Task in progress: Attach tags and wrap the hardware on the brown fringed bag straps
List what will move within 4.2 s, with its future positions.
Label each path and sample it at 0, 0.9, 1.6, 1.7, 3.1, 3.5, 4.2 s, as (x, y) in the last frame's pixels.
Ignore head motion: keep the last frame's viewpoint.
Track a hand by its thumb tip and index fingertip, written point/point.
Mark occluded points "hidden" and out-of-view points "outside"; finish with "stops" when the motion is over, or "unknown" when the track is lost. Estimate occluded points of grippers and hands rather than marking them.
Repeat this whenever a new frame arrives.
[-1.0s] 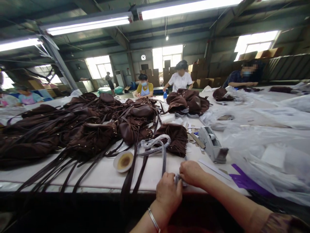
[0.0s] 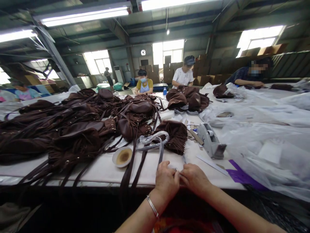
plastic-wrapped bag strap: (177, 173) (180, 169) (177, 167) (177, 167) (170, 167) (170, 166) (173, 169)
left hand: (177, 173)/(177, 176) (177, 170)/(177, 172) (172, 172)/(175, 177) (172, 172)/(175, 178) (173, 180)/(173, 172) (172, 180)/(173, 176) (174, 176)/(175, 174)
right hand: (181, 176)/(183, 180) (187, 172)/(181, 169) (181, 169)/(176, 167) (180, 170)/(175, 167) (174, 172)/(175, 172) (174, 174)/(175, 174) (183, 166)/(178, 167)

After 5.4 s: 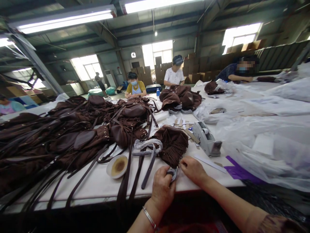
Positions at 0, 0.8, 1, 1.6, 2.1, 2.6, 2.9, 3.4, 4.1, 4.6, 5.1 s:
plastic-wrapped bag strap: (172, 173) (171, 169) (170, 169) (169, 171) (169, 175) (169, 177) (169, 176) (167, 176) (168, 168) (167, 171) (166, 171)
cardboard strip: hidden hidden hidden hidden hidden hidden hidden (195, 161) (177, 182) (196, 159) (200, 157)
left hand: (172, 182)/(175, 178) (174, 173)/(172, 181) (174, 174)/(173, 180) (172, 173)/(173, 174) (167, 184)/(172, 179) (167, 184)/(171, 181) (168, 183)/(170, 180) (168, 183)/(170, 183) (168, 169)/(167, 172) (165, 176)/(166, 176) (164, 176)/(165, 175)
right hand: (183, 164)/(182, 168) (180, 168)/(180, 171) (180, 165)/(179, 166) (175, 168)/(177, 170) (175, 168)/(177, 172) (179, 165)/(178, 168) (205, 162)/(206, 164) (198, 161)/(203, 168) (182, 181)/(185, 189) (200, 158)/(199, 161) (216, 172)/(207, 169)

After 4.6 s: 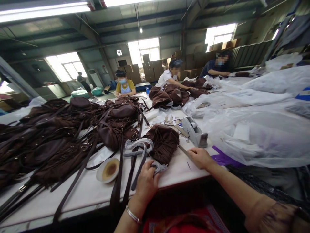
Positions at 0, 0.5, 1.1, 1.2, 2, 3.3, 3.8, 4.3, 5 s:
cardboard strip: (186, 153) (190, 150) (190, 150) (190, 150) (193, 149) hidden (184, 144) stops
cardboard strip: hidden hidden hidden hidden hidden hidden (179, 131) (173, 145) (180, 150)
right hand: (189, 152)/(188, 154) (204, 162)/(196, 160) (206, 163)/(199, 164) (203, 162)/(199, 164) (201, 157)/(200, 162) (189, 137)/(188, 137) (184, 137)/(188, 128) (178, 142)/(186, 131) (181, 152)/(182, 154)

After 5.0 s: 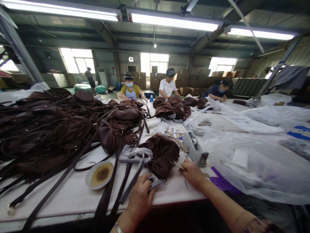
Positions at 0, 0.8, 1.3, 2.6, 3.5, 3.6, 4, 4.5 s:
plastic-wrapped bag strap: (155, 183) (156, 182) (161, 179) (162, 184) (161, 186) (161, 186) (156, 187) (154, 191)
cardboard strip: (180, 166) (182, 173) (173, 190) (156, 181) (156, 185) (155, 186) (160, 199) (151, 188)
left hand: (152, 189)/(155, 185) (152, 189)/(155, 187) (162, 181)/(160, 186) (162, 192)/(162, 196) (161, 197)/(162, 194) (160, 194)/(160, 196) (159, 192)/(156, 196) (158, 200)/(154, 204)
right hand: (181, 168)/(181, 170) (186, 171)/(186, 182) (178, 195)/(180, 202) (161, 186)/(162, 186) (157, 187)/(158, 186) (157, 188)/(157, 188) (169, 212)/(162, 201) (157, 184)/(155, 191)

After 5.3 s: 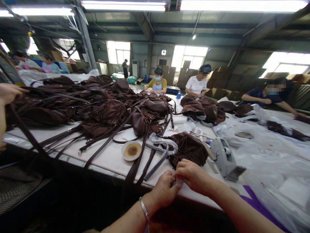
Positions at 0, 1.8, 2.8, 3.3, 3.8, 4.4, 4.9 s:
plastic-wrapped bag strap: (176, 181) (175, 177) (180, 178) hidden hidden (182, 181) (183, 183)
right hand: (179, 176)/(178, 181) (177, 190)/(179, 184) (224, 164)/(219, 159) (239, 160)/(237, 163) (243, 170)/(242, 176) (199, 189)/(199, 197) (183, 186)/(188, 196)

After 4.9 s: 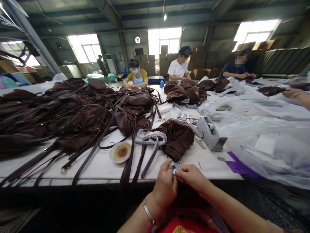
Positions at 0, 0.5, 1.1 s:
left hand: (174, 176)/(177, 170) (172, 173)/(175, 169) (175, 168)/(178, 175)

